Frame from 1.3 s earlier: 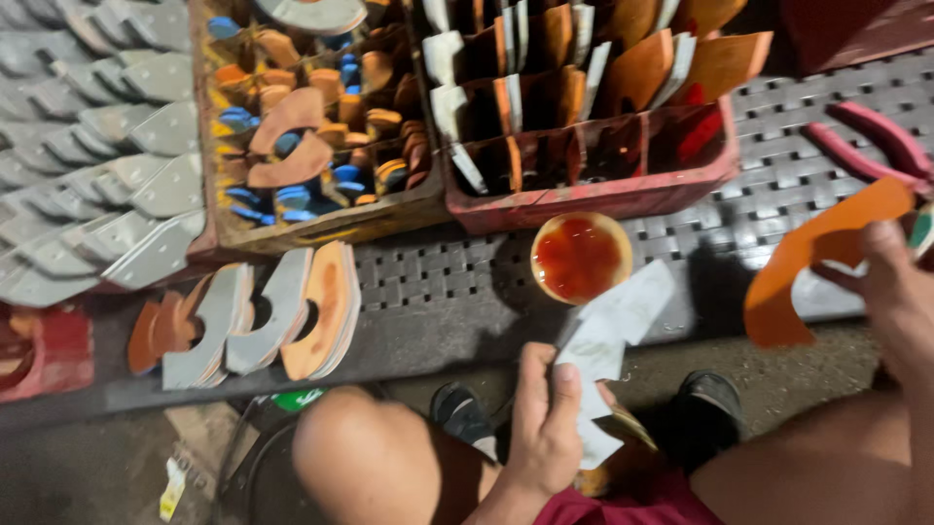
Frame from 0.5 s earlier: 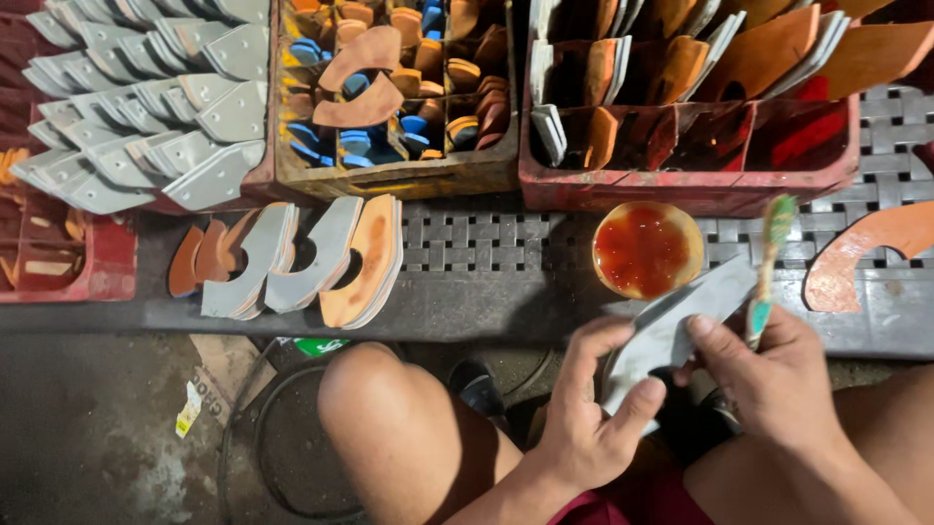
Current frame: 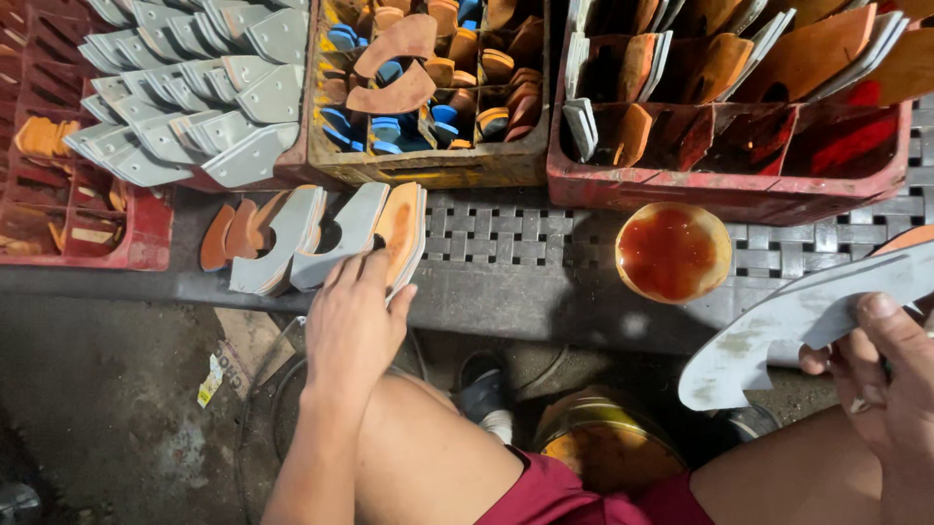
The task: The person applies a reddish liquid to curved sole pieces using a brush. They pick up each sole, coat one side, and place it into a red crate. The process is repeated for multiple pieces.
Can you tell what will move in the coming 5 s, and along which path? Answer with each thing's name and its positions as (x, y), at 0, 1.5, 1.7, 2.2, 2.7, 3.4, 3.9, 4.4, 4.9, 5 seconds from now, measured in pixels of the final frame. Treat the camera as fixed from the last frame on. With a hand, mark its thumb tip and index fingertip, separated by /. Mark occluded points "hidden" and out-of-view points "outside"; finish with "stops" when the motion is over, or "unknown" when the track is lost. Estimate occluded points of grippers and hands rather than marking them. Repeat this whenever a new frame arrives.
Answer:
green and white toothbrush: hidden (904, 284) (902, 281) (900, 273) (740, 299) (727, 294) (874, 290) hidden hidden hidden
bunch of grey curved sole pieces: (788, 318) (756, 318) (754, 317) (751, 319) (664, 376) (377, 243) (408, 248) stops
single grey curved sole piece: hidden hidden hidden hidden hidden (360, 229) (735, 358) (877, 303) (865, 307) (867, 307)
left hand: (414, 289)/(388, 257) (388, 280)/(366, 247) (390, 281)/(368, 248) (394, 282)/(367, 247) (631, 426)/(649, 411) (375, 285)/(350, 261) (721, 447)/(699, 366) (404, 291)/(371, 259) (389, 283)/(367, 260) (389, 283)/(367, 260)
right hand: (871, 301)/(861, 357) (820, 312)/(805, 342) (819, 314)/(802, 329) (809, 317)/(800, 336) (708, 354)/(690, 338) (694, 347)/(669, 328) (802, 343)/(804, 340) (804, 254)/(817, 259) (812, 261)/(821, 262) (812, 262)/(821, 262)

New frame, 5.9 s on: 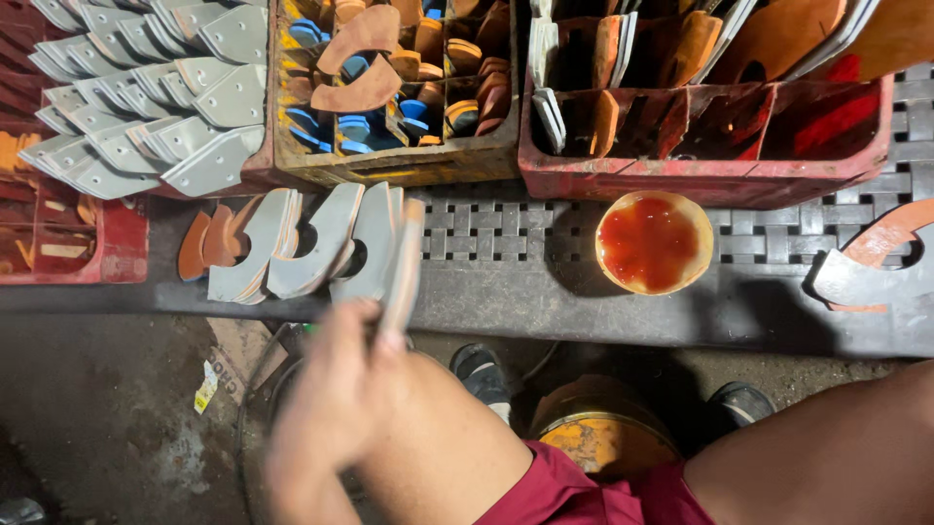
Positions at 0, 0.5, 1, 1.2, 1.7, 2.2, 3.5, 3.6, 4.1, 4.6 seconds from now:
green and white toothbrush: hidden (766, 277) (693, 309) (726, 295) outside outside outside (899, 286) (773, 290) (816, 253)
light orange curved sole piece: (406, 270) (623, 314) (624, 324) (643, 332) (761, 266) stops
bunch of pale grey curved sole pieces: (394, 284) (601, 313) (597, 330) (596, 336) (608, 340) (647, 337) (718, 340) (710, 335) (660, 345) (677, 344)
left hand: (401, 336)/(381, 312) (581, 355)/(593, 353) (598, 361)/(608, 346) (615, 372)/(594, 357) (593, 364)/(600, 357) (615, 367)/(628, 360) (689, 399)/(675, 368) (685, 396)/(673, 367) (659, 397)/(645, 355) (673, 427)/(622, 347)
right hand: (811, 269)/(812, 260) (714, 318)/(720, 335) (650, 363)/(653, 347) (662, 360)/(673, 341) (872, 284)/(902, 260) outside (882, 317)/(861, 266) (783, 327)/(786, 260) (680, 353)/(675, 285) (703, 315)/(705, 251)

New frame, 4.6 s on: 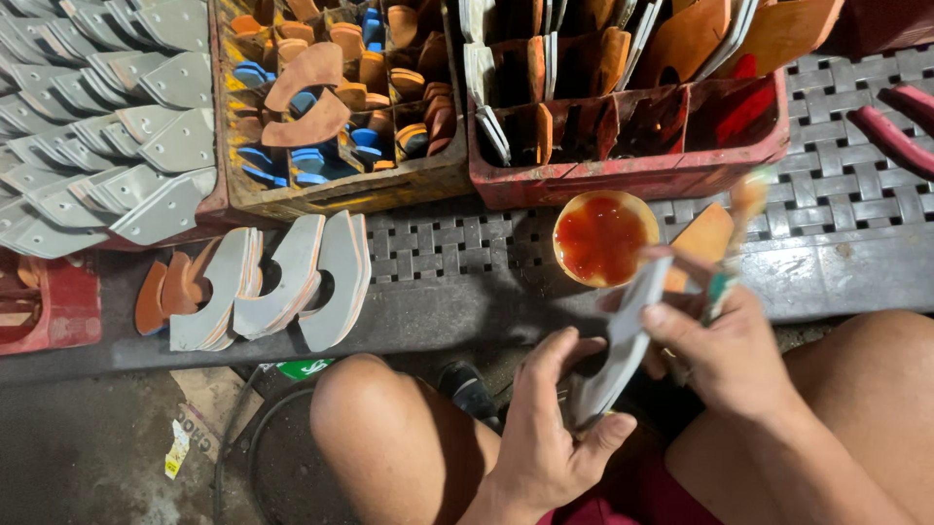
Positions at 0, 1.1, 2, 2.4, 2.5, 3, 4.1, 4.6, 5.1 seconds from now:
green and white toothbrush: (733, 248) (628, 228) (655, 284) (613, 303) (609, 316) hidden (659, 229) (637, 290) (613, 241)
bunch of pale grey curved sole pieces: (625, 343) (484, 265) (475, 279) (474, 269) (472, 267) (531, 256) (540, 269) (539, 265) (548, 268)
left hand: (627, 421)/(575, 352) (465, 323)/(499, 339) (452, 327)/(495, 348) (450, 322)/(495, 336) (449, 320)/(496, 335) (497, 306)/(541, 341) (514, 322)/(556, 344) (505, 315)/(548, 339) (520, 318)/(554, 342)
right hand: (646, 313)/(642, 254) (657, 268)/(673, 241) (708, 325)/(713, 304) (657, 345)/(657, 324) (660, 355)/(654, 339) (798, 311)/(786, 274) (671, 273)/(668, 236) (682, 313)/(659, 273) (652, 291)/(643, 251)

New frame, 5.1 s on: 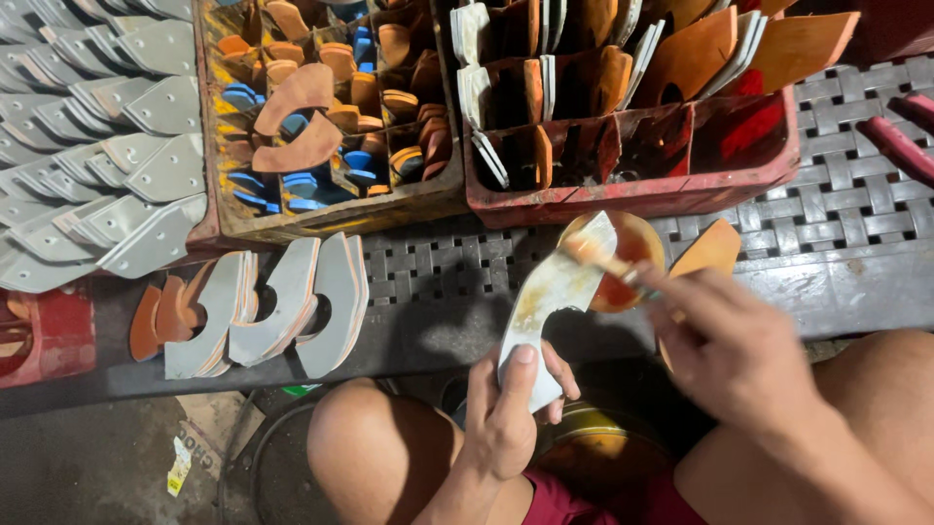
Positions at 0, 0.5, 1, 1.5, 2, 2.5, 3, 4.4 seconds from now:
green and white toothbrush: (613, 265) (557, 359) (598, 292) (584, 312) (895, 193) (633, 303) (635, 352) (606, 356)
bunch of pale grey curved sole pieces: (546, 295) (551, 303) (528, 305) (524, 297) (530, 291) (590, 304) (602, 318) (574, 306)
left hand: (517, 350)/(553, 371) (446, 393)/(555, 372) (436, 385)/(544, 370) (461, 350)/(536, 362) (487, 363)/(541, 354) (577, 388)/(544, 343) (584, 395)/(548, 358) (596, 404)/(532, 341)
right hand: (655, 318)/(644, 278) (647, 379)/(600, 343) (639, 348)/(619, 307) (609, 333)/(610, 295) (772, 271)/(773, 235) (690, 337)/(662, 299) (719, 350)/(688, 325) (698, 381)/(656, 343)

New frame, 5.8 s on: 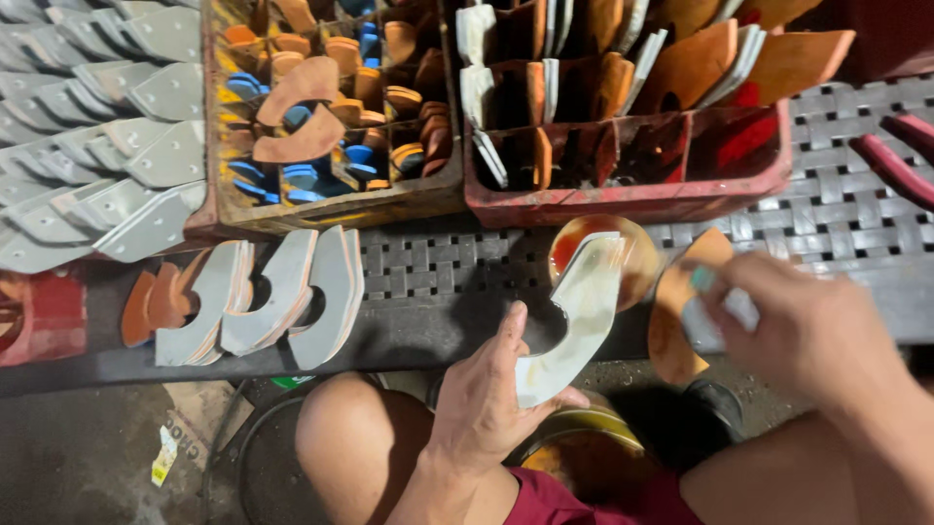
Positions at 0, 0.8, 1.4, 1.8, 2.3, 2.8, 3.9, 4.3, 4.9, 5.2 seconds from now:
green and white toothbrush: (668, 262) (636, 440) (694, 314) (636, 265) (696, 273) (632, 322) (676, 319) (600, 346) (625, 330) (729, 252)
bunch of pale grey curved sole pieces: (587, 318) (612, 334) (612, 312) (485, 300) (495, 310) (503, 315) (564, 352) (579, 369) (558, 364) (549, 361)
left hand: (586, 400)/(512, 304) (554, 399)/(563, 317) (631, 412)/(605, 325) (537, 360)/(524, 306) (539, 363)/(527, 313) (546, 364)/(535, 318) (568, 405)/(592, 357) (587, 440)/(609, 388) (579, 446)/(591, 387) (572, 445)/(586, 382)
right hand: (713, 313)/(701, 277) (676, 409)/(643, 367) (628, 402)/(662, 324) (664, 291)/(687, 271) (736, 316)/(736, 297) (687, 346)/(689, 343) (761, 357)/(742, 320) (682, 335)/(661, 311) (673, 330)/(657, 302) (747, 300)/(740, 266)

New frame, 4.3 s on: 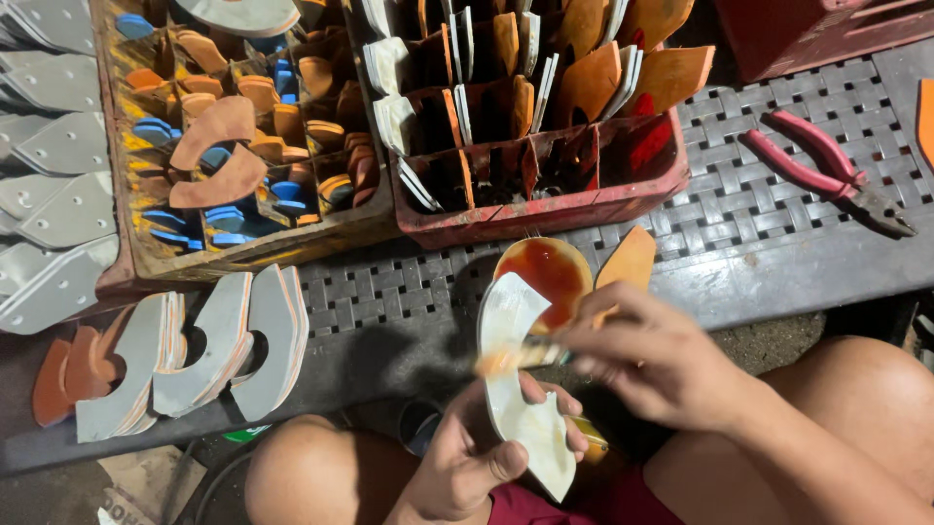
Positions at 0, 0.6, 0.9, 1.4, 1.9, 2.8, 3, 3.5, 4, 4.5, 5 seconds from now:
green and white toothbrush: (528, 356) (550, 337) (629, 252) (637, 285) (613, 310) (597, 290) (563, 342) (612, 265) (572, 456) outside (643, 235)
bunch of pale grey curved sole pieces: (508, 382) (487, 381) (479, 379) (516, 336) (527, 337) (535, 341) (522, 334) (504, 332) (479, 328) (466, 362) (542, 181)
left hand: (520, 452)/(539, 395) (512, 459)/(522, 397) (507, 459)/(518, 394) (505, 408)/(494, 358) (482, 398)/(491, 347) (477, 397)/(492, 351) (476, 397)/(482, 346) (470, 397)/(469, 346) (499, 399)/(486, 353) (449, 414)/(488, 361) (428, 425)/(503, 370)
right hand: (600, 334)/(577, 314) (593, 330)/(573, 306) (650, 294)/(639, 264) (673, 304)/(667, 277) (648, 326)/(629, 299) (647, 315)/(632, 290) (631, 339)/(613, 313) (630, 310)/(621, 283) (568, 396)/(547, 350) (526, 466)/(469, 457) (569, 224)/(590, 186)

